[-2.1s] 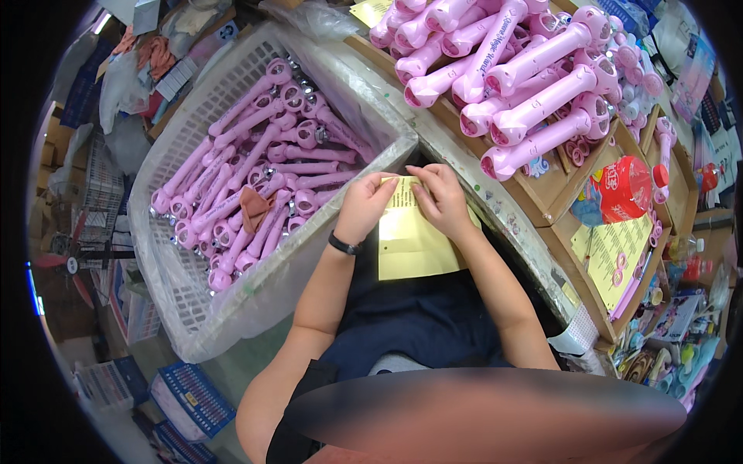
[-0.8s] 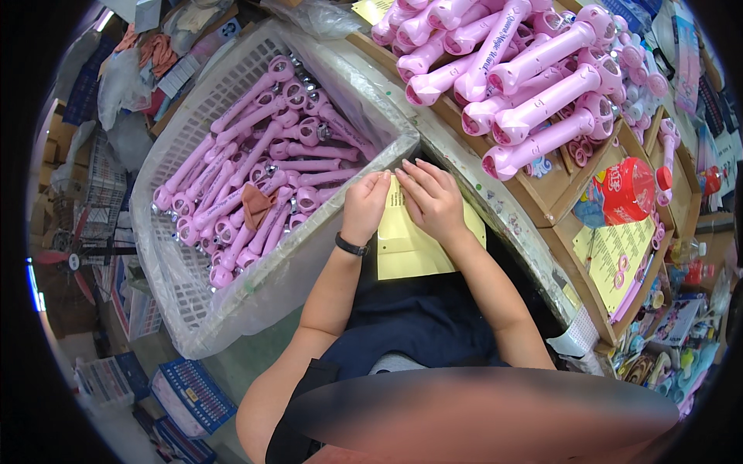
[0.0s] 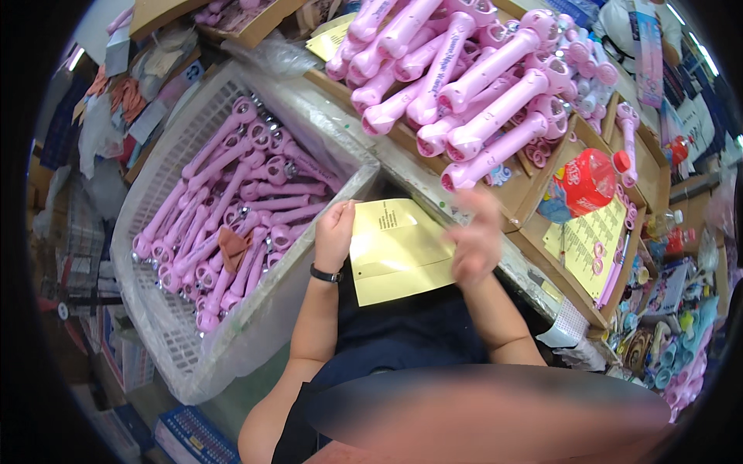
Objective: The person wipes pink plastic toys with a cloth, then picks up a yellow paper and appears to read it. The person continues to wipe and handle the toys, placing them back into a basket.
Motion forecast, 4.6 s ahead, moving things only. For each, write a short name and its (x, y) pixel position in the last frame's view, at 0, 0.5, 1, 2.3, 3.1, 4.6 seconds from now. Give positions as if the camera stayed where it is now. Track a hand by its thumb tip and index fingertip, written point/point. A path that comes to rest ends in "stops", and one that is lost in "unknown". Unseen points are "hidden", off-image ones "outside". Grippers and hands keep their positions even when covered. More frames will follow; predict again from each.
yellow sticker sheet: (401, 249) (401, 263) (401, 263) (401, 263) (401, 263) (433, 264)
pink toy wand: (497, 63) (516, 45) (327, 167) (355, 233) (344, 242) (661, 172)
clear printed label: (439, 240) hidden hidden (421, 215) (418, 216) (638, 213)
left hand: (351, 203)/(359, 207) (333, 213)/(331, 199) (317, 220)/(333, 156) (342, 276)/(309, 218) (340, 292)/(301, 229) (437, 253)/(441, 215)
right hand: (453, 246)/(460, 220) (475, 58)/(536, 40) (441, 231)/(401, 209) (449, 204)/(453, 203) (446, 196)/(502, 169) (599, 229)/(602, 217)

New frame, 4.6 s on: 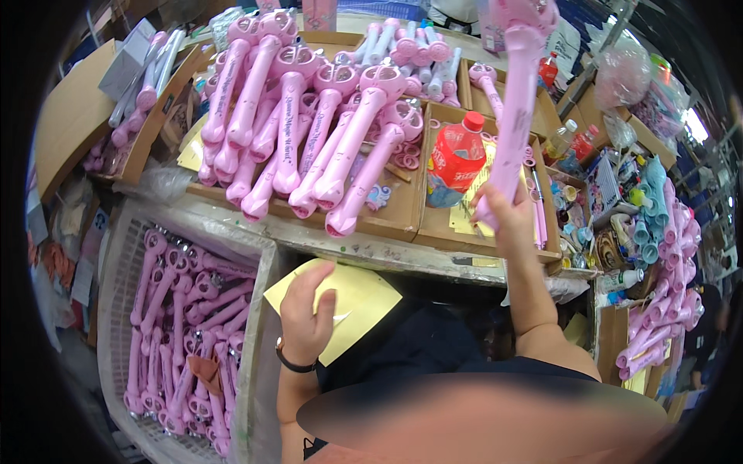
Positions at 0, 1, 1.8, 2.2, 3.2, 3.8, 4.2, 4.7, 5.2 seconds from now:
yellow sticker sheet: (348, 304) (326, 304) (323, 315) (318, 317) (308, 316) (318, 325) stops
pink toy wand: (356, 131) (356, 131) (356, 131) (356, 131) (356, 131) (358, 133) (266, 280) (281, 300) (276, 306)
clear printed label: hidden (305, 283) (305, 286) (305, 287) (313, 291) (320, 279) (327, 269) (337, 252) (321, 277)
left hand: (344, 294)/(331, 262) (291, 334)/(281, 324) (281, 287)/(291, 282) (280, 289)/(290, 284) (278, 288)/(288, 282) (255, 306)/(245, 293) (250, 318)/(234, 250) (265, 335)/(221, 303) (264, 338)/(219, 306)
right hand: (483, 190)/(483, 178) (527, 113)/(521, 120) (303, 274)/(289, 268) (312, 279)/(290, 270) (329, 295)/(327, 283) (330, 145)/(384, 108) (363, 300)/(317, 219) (362, 239)/(359, 231) (334, 259)/(335, 254)

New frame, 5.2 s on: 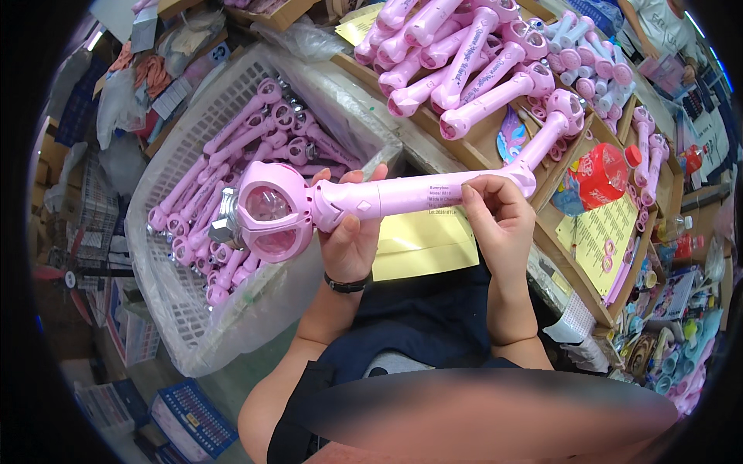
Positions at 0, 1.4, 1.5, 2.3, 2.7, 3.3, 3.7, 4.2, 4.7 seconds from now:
yellow sticker sheet: (424, 241) (424, 241) (424, 241) (424, 241) (424, 241) (424, 241) (424, 241) (410, 223) (394, 235)
pink toy wand: (383, 200) (347, 192) (338, 192) (358, 142) (399, 135) (694, 155) (671, 181) (660, 185) (660, 185)
clear printed label: (443, 198) (406, 203) (406, 209) (382, 194) hidden hidden hidden hidden hidden
left hand: (352, 223)/(323, 169) (306, 209)/(289, 138) (297, 206)/(291, 129) (370, 143)/(409, 189) (426, 173)/(405, 143) (393, 209)/(399, 200) (355, 220)/(351, 207) (371, 216)/(365, 202) (371, 267)/(373, 252)
right hand: (465, 191)/(467, 187) (477, 218)/(498, 164) (471, 236)/(481, 185) (392, 274)/(383, 248) (406, 256)/(421, 226) (678, 170)/(670, 175) (667, 183)/(665, 193) (660, 205)/(669, 196) (457, 224)/(460, 208)

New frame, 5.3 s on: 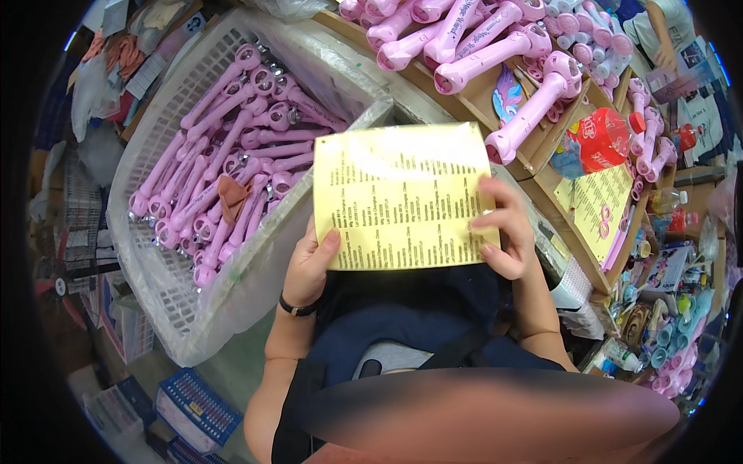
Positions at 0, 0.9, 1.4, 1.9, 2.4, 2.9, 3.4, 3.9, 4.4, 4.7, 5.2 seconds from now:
yellow sticker sheet: (404, 197) (402, 179) (356, 199) (418, 253) (396, 227) (396, 226) (394, 211) (426, 199) (444, 203) stops
pink toy wand: (534, 110) (534, 110) (534, 110) (534, 110) (534, 110) (534, 110) (534, 110) (527, 102) (531, 98) (414, 152) (408, 177)
clear printed label: hidden hidden hidden hidden (425, 189) (423, 188) (464, 220) hidden hidden hidden (489, 160)
left hand: (331, 233)/(346, 212) (330, 228)/(321, 196) (437, 240)/(434, 211) (353, 233)/(333, 228) (410, 177)/(401, 173) (408, 171)/(400, 170) (403, 152)/(402, 151) (426, 139)/(421, 135) (431, 148)/(433, 132) (413, 164)/(438, 110) (397, 217)/(379, 154)
right hand: (481, 240)/(478, 211) (465, 221)/(464, 196) (453, 235)/(457, 214) (494, 210)/(491, 207) (428, 176)/(428, 166) (429, 183)/(426, 169) (509, 209)/(477, 212) (506, 114)/(563, 112) (497, 116)/(558, 106) (480, 238)/(520, 165) (520, 164)/(520, 169)

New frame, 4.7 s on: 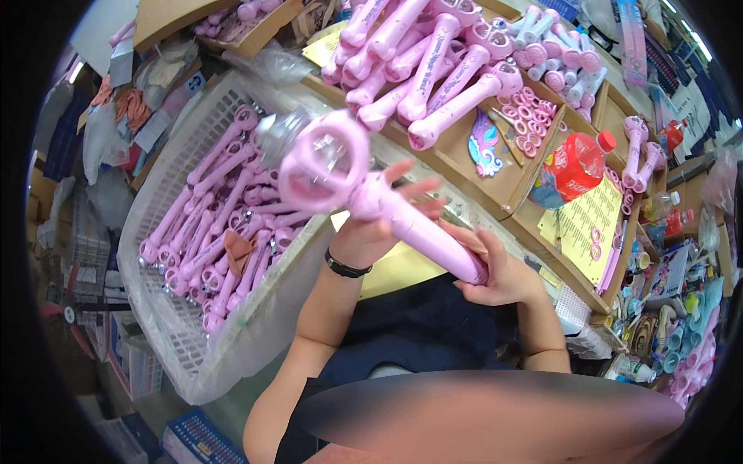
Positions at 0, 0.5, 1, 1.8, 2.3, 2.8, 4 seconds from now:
yellow sticker sheet: (395, 264) (395, 264) (395, 264) (395, 264) (395, 264) (395, 264) (394, 243)
pink toy wand: (389, 209) (384, 232) (388, 227) (389, 230) (324, 206) (360, 132) (620, 121)
clear printed label: hidden (458, 208) (440, 211) (439, 213) (407, 224) (385, 203) hidden
left hand: (385, 220)/(408, 167) (374, 268)/(356, 214) (375, 269)/(359, 213) (387, 277)/(365, 221) (322, 240)/(325, 158) (341, 165)/(348, 143) (351, 231)/(344, 220)
right hand: (461, 280)/(486, 209) (488, 207)/(488, 212) (466, 210)/(470, 211) (453, 213)/(467, 209) (445, 250)/(449, 203) (376, 264)/(394, 231) (613, 138)/(608, 146)

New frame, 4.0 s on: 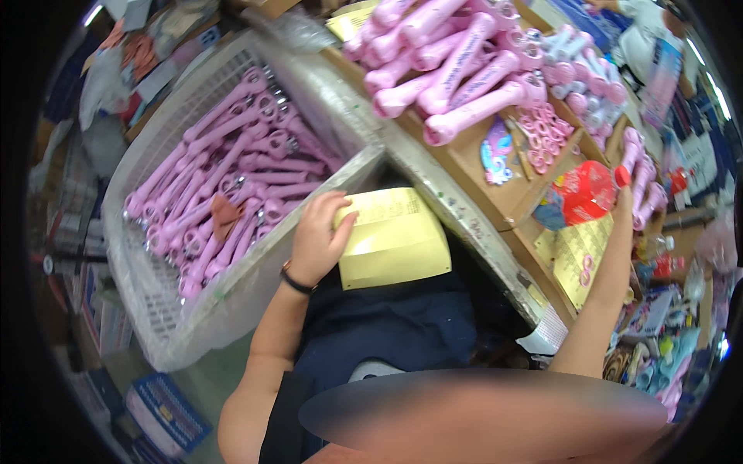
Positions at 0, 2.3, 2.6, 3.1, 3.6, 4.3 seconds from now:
yellow sticker sheet: (392, 238) (376, 254) (377, 253) (375, 253) (376, 253) (388, 245)
left hand: (347, 217)/(343, 204) (383, 203)/(384, 201) (381, 203)/(383, 198) (378, 200)/(379, 195) (378, 201)/(376, 200) (386, 197)/(390, 198)
right hand: (620, 171)/(614, 177) (404, 210)/(406, 190) (403, 213)/(404, 193) (400, 214)/(392, 192) (402, 216)/(395, 201) (513, 161)/(554, 150)

